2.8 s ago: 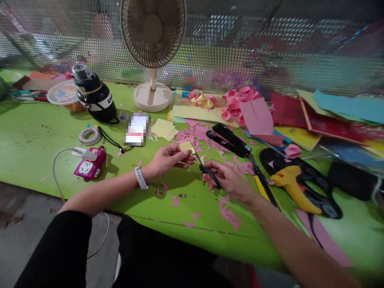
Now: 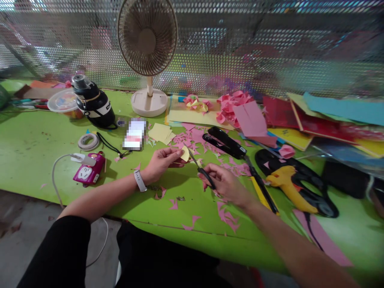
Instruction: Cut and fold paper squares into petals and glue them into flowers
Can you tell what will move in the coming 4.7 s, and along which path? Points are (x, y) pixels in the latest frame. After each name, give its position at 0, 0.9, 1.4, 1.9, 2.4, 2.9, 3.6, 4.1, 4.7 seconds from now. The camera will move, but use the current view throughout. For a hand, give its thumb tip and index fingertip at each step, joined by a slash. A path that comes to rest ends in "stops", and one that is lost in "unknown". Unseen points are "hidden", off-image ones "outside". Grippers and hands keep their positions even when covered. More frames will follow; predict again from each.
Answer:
black-handled scissors: (200, 169) (201, 169) (202, 169) (220, 156) (219, 161) (217, 169) stops
yellow paper petal: (185, 154) (185, 156) (185, 156) (187, 152) (180, 157) (188, 169) (184, 167) (179, 174) (179, 174)
left hand: (185, 153)/(184, 156) (185, 155)/(185, 154) (184, 154)/(184, 154) (180, 148)/(183, 153) (184, 156)/(184, 151) (189, 162)/(187, 149) (182, 165)/(182, 158) (176, 153)/(170, 155) (175, 142)/(174, 145)
right hand: (197, 175)/(203, 180) (198, 176)/(205, 180) (199, 177)/(206, 181) (216, 164)/(223, 165) (219, 167)/(226, 165) (195, 171)/(195, 171) (197, 153)/(197, 151) (196, 134)/(195, 129) (193, 116)/(194, 116)

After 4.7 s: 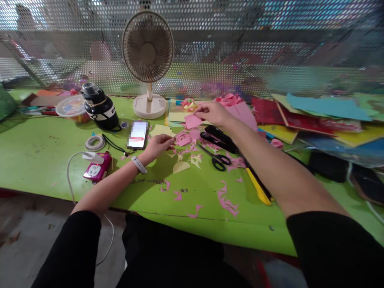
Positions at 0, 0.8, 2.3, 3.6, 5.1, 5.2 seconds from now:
pink paper piece: (193, 121) (191, 150) (192, 152) (194, 153) (196, 147) (193, 149)
left hand: (177, 139)/(176, 142) (187, 151)/(184, 151) (194, 157)/(192, 158) (193, 156)/(190, 156) (190, 152)/(190, 150) (192, 153)/(190, 156)
right hand: (192, 116)/(192, 116) (198, 157)/(193, 156) (198, 153)/(199, 155) (194, 156)/(197, 163) (201, 148)/(200, 157) (197, 152)/(197, 160)

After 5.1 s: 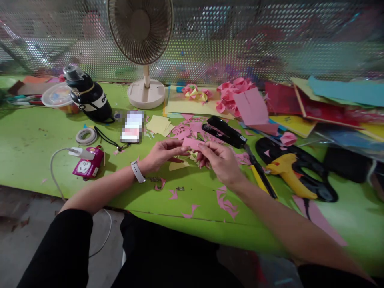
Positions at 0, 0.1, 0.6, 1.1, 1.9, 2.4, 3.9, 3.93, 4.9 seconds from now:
black-handled scissors: (205, 139) (205, 139) (205, 139) (205, 139) (205, 139) (205, 139) (205, 139) (205, 139) (203, 153)
pink paper piece: (193, 144) (189, 146) (188, 145) (187, 153) (191, 151) (190, 152) (190, 154) (191, 154) (181, 141)
left hand: (186, 148)/(186, 146) (189, 150)/(187, 153) (184, 144)/(184, 148) (187, 152)/(184, 155) (189, 155)/(191, 157) (189, 154)/(191, 156) (192, 158)/(191, 159) (192, 158)/(191, 159) (180, 142)/(179, 143)
right hand: (198, 145)/(198, 154) (194, 149)/(194, 157) (189, 157)/(191, 168) (192, 160)/(186, 160) (193, 153)/(195, 154) (191, 155)/(193, 155) (191, 153)/(196, 162) (191, 153)/(197, 162) unknown

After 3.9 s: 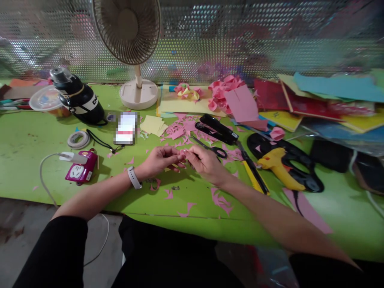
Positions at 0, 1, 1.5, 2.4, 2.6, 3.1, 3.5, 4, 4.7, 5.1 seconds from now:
black-handled scissors: (212, 149) (201, 156) (195, 159) stops
pink paper piece: (184, 154) (174, 141) (179, 143) (180, 146) (181, 146) (181, 146) (181, 146) (181, 147) (184, 152) (184, 150)
left hand: (185, 158)/(184, 158) (173, 142)/(172, 144) (177, 146)/(176, 147) (180, 149)/(179, 150) (181, 150)/(179, 151) (179, 149)/(178, 150) (178, 149)/(178, 150) (178, 149)/(178, 149) (181, 153)/(181, 151) (181, 153)/(180, 151)

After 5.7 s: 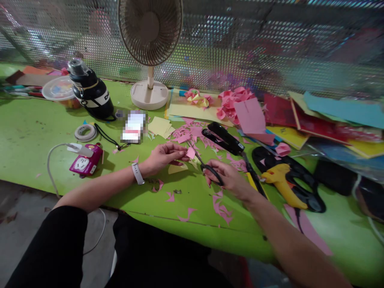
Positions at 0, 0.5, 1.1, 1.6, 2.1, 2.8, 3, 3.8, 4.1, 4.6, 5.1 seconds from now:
black-handled scissors: (203, 165) (203, 165) (203, 165) (212, 158) (215, 160) (229, 167) stops
pink paper piece: (190, 153) (190, 152) (188, 151) (188, 148) (185, 152) (182, 147) (178, 145) (188, 150) (193, 153) (189, 159) (186, 163)
left hand: (186, 153)/(186, 152) (186, 152)/(186, 151) (184, 152)/(186, 150) (182, 149)/(185, 145) (184, 153)/(186, 146) (173, 137)/(174, 135) (172, 138)/(173, 135) (186, 148)/(190, 149) (189, 152)/(192, 152) (177, 170)/(174, 166) (185, 166)/(191, 151)
right hand: (200, 171)/(205, 175) (200, 171)/(205, 176) (199, 170)/(206, 177) (207, 164)/(212, 165) (213, 167)/(224, 168) (192, 151)/(197, 152) (176, 146)/(182, 148) (185, 150)/(191, 149) (190, 151)/(196, 149) (190, 157)/(192, 157) (186, 162)/(188, 159)

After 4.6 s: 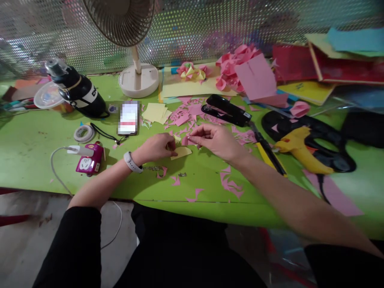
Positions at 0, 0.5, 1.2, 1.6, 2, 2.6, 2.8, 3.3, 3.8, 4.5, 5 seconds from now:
yellow paper petal: (181, 152) (179, 147) (183, 143) (184, 141) (187, 136) (188, 136) (189, 136) (188, 135) (190, 132) (189, 127) (183, 121)
pink paper piece: (185, 141) (182, 146) (184, 145) (184, 143) (186, 140) (187, 140) (188, 139) (188, 139) (189, 136) (189, 133) (183, 126)
left hand: (177, 155)/(174, 152) (184, 150)/(189, 133) (185, 148)/(190, 136) (184, 145)/(189, 134) (186, 142)/(183, 147) (186, 143)/(184, 146) (187, 143)/(185, 146) (187, 143)/(184, 145) (185, 139)/(185, 140) (183, 135)/(182, 133) (175, 127)/(173, 126)
right hand: (187, 139)/(191, 139) (184, 145)/(186, 141) (183, 143)/(188, 137) (187, 142)/(194, 144) (187, 142)/(189, 139) (187, 142)/(186, 136) (188, 140)/(186, 136) (188, 139)/(188, 135) (189, 137)/(189, 132) (189, 133)/(191, 130) (221, 108)/(227, 90)

